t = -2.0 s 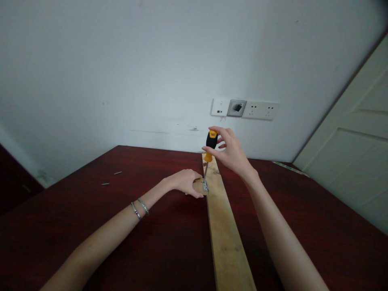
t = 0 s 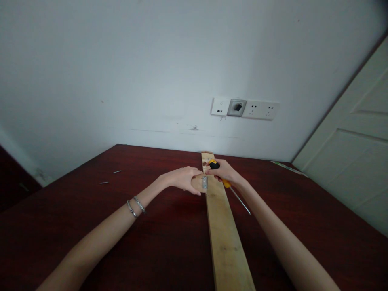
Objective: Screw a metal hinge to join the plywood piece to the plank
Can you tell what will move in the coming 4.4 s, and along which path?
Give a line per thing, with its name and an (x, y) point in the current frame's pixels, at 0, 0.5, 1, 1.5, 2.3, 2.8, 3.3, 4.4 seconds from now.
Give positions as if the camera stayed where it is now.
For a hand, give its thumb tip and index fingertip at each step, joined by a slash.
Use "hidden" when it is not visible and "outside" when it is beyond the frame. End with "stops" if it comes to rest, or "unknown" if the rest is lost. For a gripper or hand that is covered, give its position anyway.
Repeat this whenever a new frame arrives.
left hand: (200, 196)/(204, 179) (201, 197)/(204, 181) (201, 197)/(206, 177) (201, 176)/(201, 174) (203, 178)/(204, 180) (203, 179)/(204, 181) stops

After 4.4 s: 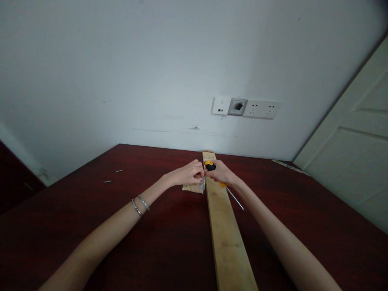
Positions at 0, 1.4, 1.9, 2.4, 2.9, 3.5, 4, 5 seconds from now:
left hand: (202, 179)/(202, 180) (205, 176)/(204, 175) (204, 175)/(203, 175) (203, 174)/(203, 174) (203, 175)/(203, 174) (204, 173)/(203, 174) stops
right hand: (205, 175)/(207, 171) (205, 170)/(209, 167) stops

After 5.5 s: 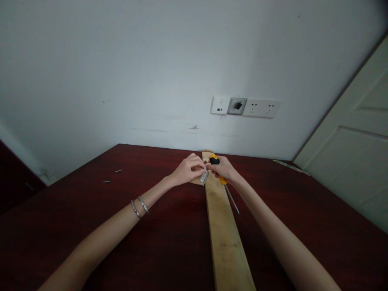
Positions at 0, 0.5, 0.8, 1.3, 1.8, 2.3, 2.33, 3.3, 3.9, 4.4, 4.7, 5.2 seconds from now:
yellow and black screwdriver: (222, 179) (224, 178) (225, 177) (224, 178) (225, 177) (226, 177) (226, 177) (228, 175) (234, 155) (224, 149) (221, 151) (218, 153)
small plywood piece: (196, 180) (195, 174) (197, 170) (197, 173) (197, 172) (198, 171) (198, 171) (202, 172) (192, 176) (194, 179) stops
metal hinge: (204, 177) (208, 178) (210, 175) (209, 177) (210, 176) (211, 175) (211, 175) (212, 175) (202, 177) (203, 180) stops
small metal screw: hidden (199, 165) (171, 162) hidden hidden hidden hidden (94, 196) stops
left hand: (206, 170)/(206, 172) (199, 161)/(199, 162) (173, 161)/(173, 161) (105, 189)/(104, 192) (98, 197)/(94, 201) (99, 197)/(93, 203) (98, 198)/(93, 203) (202, 187)/(212, 161) (194, 187)/(193, 175) (196, 190)/(195, 178) stops
right hand: (204, 167)/(208, 163) (206, 166)/(210, 163) (207, 165)/(213, 161) (206, 168)/(212, 164) (206, 167)/(213, 163) (207, 166)/(214, 162) (207, 166)/(214, 162) (209, 163)/(215, 160) (229, 141)/(233, 136) (225, 139)/(230, 128) (221, 141)/(227, 130) (217, 144)/(223, 132)

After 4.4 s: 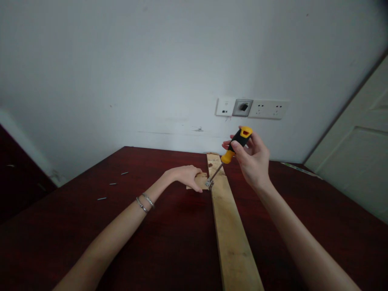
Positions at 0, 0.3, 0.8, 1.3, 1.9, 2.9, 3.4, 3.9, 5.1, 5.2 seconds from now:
yellow and black screwdriver: (231, 152) (228, 154) (226, 156) (224, 156) (224, 156) (224, 157) (224, 158) (221, 160) stops
right hand: (233, 142)/(238, 130) (229, 144)/(235, 132) (224, 146)/(230, 134) (223, 147)/(228, 135) (223, 147)/(229, 135) (224, 147)/(227, 136) (222, 149)/(228, 136) (224, 152)/(226, 132) (219, 157)/(217, 138) (219, 155)/(218, 140)

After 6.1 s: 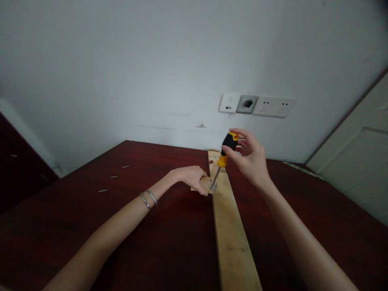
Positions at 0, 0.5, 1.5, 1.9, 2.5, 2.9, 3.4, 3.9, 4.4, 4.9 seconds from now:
yellow and black screwdriver: (224, 156) (223, 156) (224, 156) (224, 156) (224, 156) (226, 158) (225, 158) (224, 155) (227, 154) (227, 174)
metal hinge: (213, 187) (213, 188) (213, 189) (213, 189) (213, 190) (214, 191) (213, 191) (213, 189) (213, 189) (208, 179)
left hand: (207, 197)/(204, 188) (207, 197)/(204, 187) (208, 198)/(205, 188) (208, 199)/(204, 189) (208, 200)/(203, 190) (209, 200)/(203, 192) (208, 200)/(203, 191) (208, 200)/(205, 191) (208, 200)/(204, 190) (201, 191)/(200, 181)
right hand: (226, 149)/(229, 132) (228, 146)/(231, 126) (226, 148)/(229, 128) (225, 149)/(228, 130) (223, 150)/(230, 129) (223, 150)/(231, 132) (224, 149)/(230, 130) (223, 148)/(230, 128) (228, 145)/(237, 123) (222, 162)/(223, 155)

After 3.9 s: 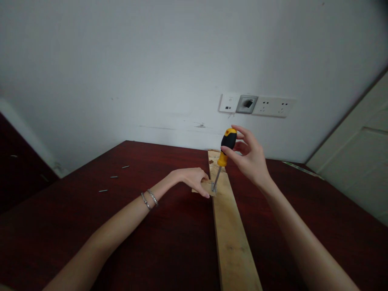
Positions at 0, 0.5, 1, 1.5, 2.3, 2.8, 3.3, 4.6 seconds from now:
yellow and black screwdriver: (224, 155) (228, 154) (228, 174) (226, 182) stops
small plywood piece: (204, 187) (205, 187) (200, 179) (200, 179) (201, 178) (202, 177) (201, 177) (141, 180)
metal hinge: (213, 189) (213, 189) (208, 179) (209, 179) (211, 178) (212, 178) (213, 178) (205, 170)
left hand: (209, 200)/(205, 190) (208, 200)/(204, 190) (201, 191)/(200, 181) (203, 191)/(201, 180) (204, 191)/(206, 177) (204, 189)/(204, 175) (204, 189)/(204, 174) (144, 187)/(148, 175)
right hand: (223, 148)/(230, 128) (228, 145)/(237, 123) (222, 162)/(223, 155) (219, 173)/(221, 164) (226, 163)/(227, 161) (211, 169)/(211, 173) (209, 172)/(214, 177) (204, 162)/(206, 168)

